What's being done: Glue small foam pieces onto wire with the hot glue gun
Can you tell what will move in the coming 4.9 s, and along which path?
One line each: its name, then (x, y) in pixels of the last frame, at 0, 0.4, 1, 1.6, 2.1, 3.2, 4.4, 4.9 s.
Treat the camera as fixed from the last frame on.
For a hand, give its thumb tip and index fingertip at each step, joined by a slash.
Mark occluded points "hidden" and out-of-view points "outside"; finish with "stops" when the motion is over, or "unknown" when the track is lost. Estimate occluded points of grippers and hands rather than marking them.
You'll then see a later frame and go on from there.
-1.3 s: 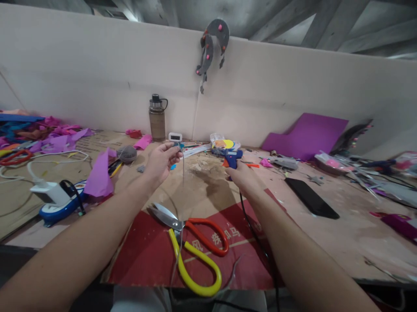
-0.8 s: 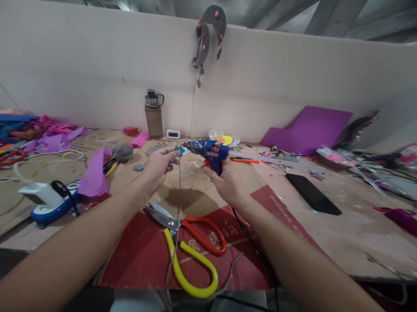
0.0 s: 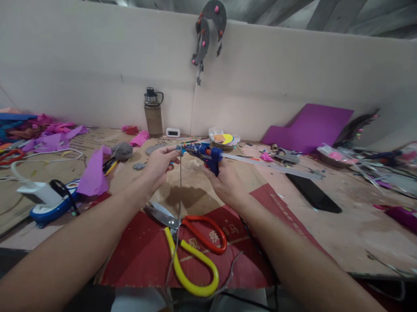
blue hot glue gun: (209, 154) (210, 155) (210, 153) (207, 158) (219, 160) (235, 169) stops
small blue foam star: (181, 150) (182, 150) (182, 149) (181, 149) (184, 150) (197, 162) (199, 164) (200, 165)
long thin gray wire: (177, 243) (177, 241) (177, 240) (177, 239) (178, 235) (185, 244) stops
left hand: (184, 152)/(180, 152) (184, 152)/(181, 152) (184, 152)/(181, 151) (183, 151)/(180, 151) (187, 153)/(182, 152) (200, 163)/(196, 160) (202, 162)/(200, 163) (203, 162)/(201, 163)
right hand: (205, 167)/(203, 155) (204, 166)/(203, 155) (205, 167)/(204, 157) (205, 168)/(202, 156) (216, 168)/(218, 170) (204, 160)/(205, 165) (203, 161)/(206, 171) (203, 162)/(206, 171)

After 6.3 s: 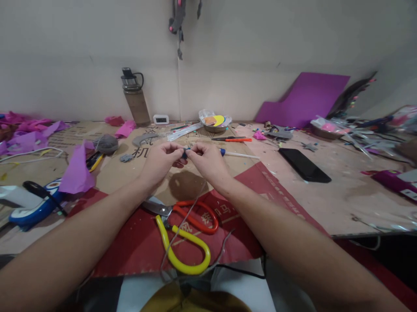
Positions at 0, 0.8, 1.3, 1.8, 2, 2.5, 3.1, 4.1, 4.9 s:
blue hot glue gun: (222, 152) (222, 152) (222, 152) (222, 152) (222, 152) (222, 152) (222, 152) (211, 142) (202, 139)
small blue foam star: (185, 153) (185, 155) (183, 152) (185, 152) (185, 152) (182, 152) (151, 135) (162, 136) (164, 139)
long thin gray wire: (175, 234) (175, 234) (175, 234) (175, 234) (176, 234) (176, 235) (200, 229) (214, 210) (216, 211)
left hand: (187, 150)/(185, 152) (187, 151)/(185, 153) (184, 148)/(180, 150) (185, 150)/(182, 149) (187, 150)/(184, 149) (185, 149)/(180, 151) (150, 133)/(148, 134) (160, 135)/(159, 137) (162, 138)/(161, 141)
right hand: (188, 151)/(191, 159) (187, 152)/(189, 159) (188, 149)/(191, 148) (190, 150)/(190, 151) (190, 151)/(190, 151) (188, 153)/(188, 150) (200, 137)/(200, 145) (214, 151)/(215, 149) unknown

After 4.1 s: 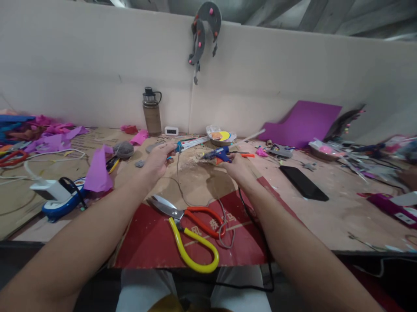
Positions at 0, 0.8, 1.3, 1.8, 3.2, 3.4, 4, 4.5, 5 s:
blue hot glue gun: (220, 154) (214, 152) (208, 149) (208, 149) (217, 161) (229, 161) stops
small blue foam star: (179, 146) (181, 149) (181, 151) (182, 151) (191, 155) (195, 156) (199, 159) stops
left hand: (178, 145)/(176, 147) (179, 147)/(178, 150) (179, 149)/(179, 151) (180, 149)/(179, 151) (189, 154)/(189, 155) (191, 156)/(191, 156) (198, 158)/(195, 159) (200, 160)/(196, 161) (201, 159)/(199, 161)

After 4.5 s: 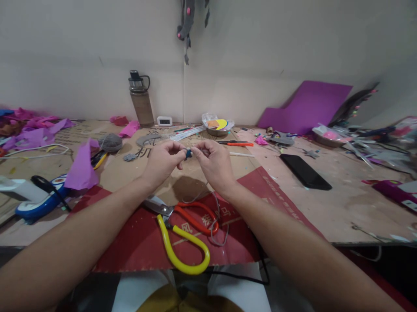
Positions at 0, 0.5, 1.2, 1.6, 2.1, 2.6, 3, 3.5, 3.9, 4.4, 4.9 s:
small blue foam star: (189, 153) (190, 154) (191, 159) (190, 159) (191, 161) (191, 163) (190, 164) (177, 152) (173, 148) (170, 142) (174, 143)
left hand: (188, 152)/(185, 153) (190, 151)/(188, 153) (193, 156)/(193, 155) (189, 155)/(188, 158) (191, 157)/(191, 160) (191, 159)/(192, 159) (189, 160)/(190, 162) (175, 149)/(174, 152) (171, 145)/(171, 146) (167, 138)/(168, 139) (171, 141)/(172, 142)
right hand: (193, 148)/(194, 152) (192, 148)/(194, 153) (193, 153)/(194, 157) (194, 151)/(193, 154) (194, 156)/(195, 158) (195, 158)/(195, 161) (193, 160)/(192, 162) (193, 155)/(191, 161) (187, 162)/(186, 168) (195, 151)/(196, 167) (213, 161)/(215, 162)

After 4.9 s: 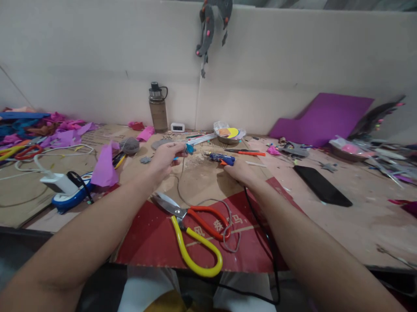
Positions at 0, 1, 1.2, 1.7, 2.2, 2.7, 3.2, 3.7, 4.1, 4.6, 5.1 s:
blue hot glue gun: (224, 159) (220, 146) (219, 142) (215, 143) (216, 143) (215, 144) (216, 144) (216, 144) (216, 144) (216, 144) (228, 149)

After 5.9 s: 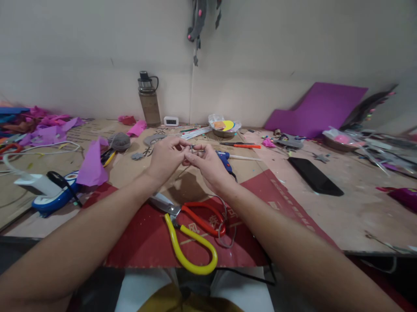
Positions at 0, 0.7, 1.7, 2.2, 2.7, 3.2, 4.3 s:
small blue foam star: (188, 145) (196, 150) (196, 152) (198, 151) (200, 157) (199, 157) (194, 147)
left hand: (188, 148)/(190, 148) (195, 148)/(194, 150) (198, 148)/(195, 151) (199, 150)/(196, 151) (201, 156)/(200, 158) (198, 157)/(196, 161) (192, 150)/(190, 154)
right hand: (186, 153)/(196, 148) (200, 148)/(201, 152) (199, 147)/(200, 154) (200, 147)/(201, 146) (201, 153)/(202, 158) (201, 156)/(200, 157) (199, 159)/(198, 164)

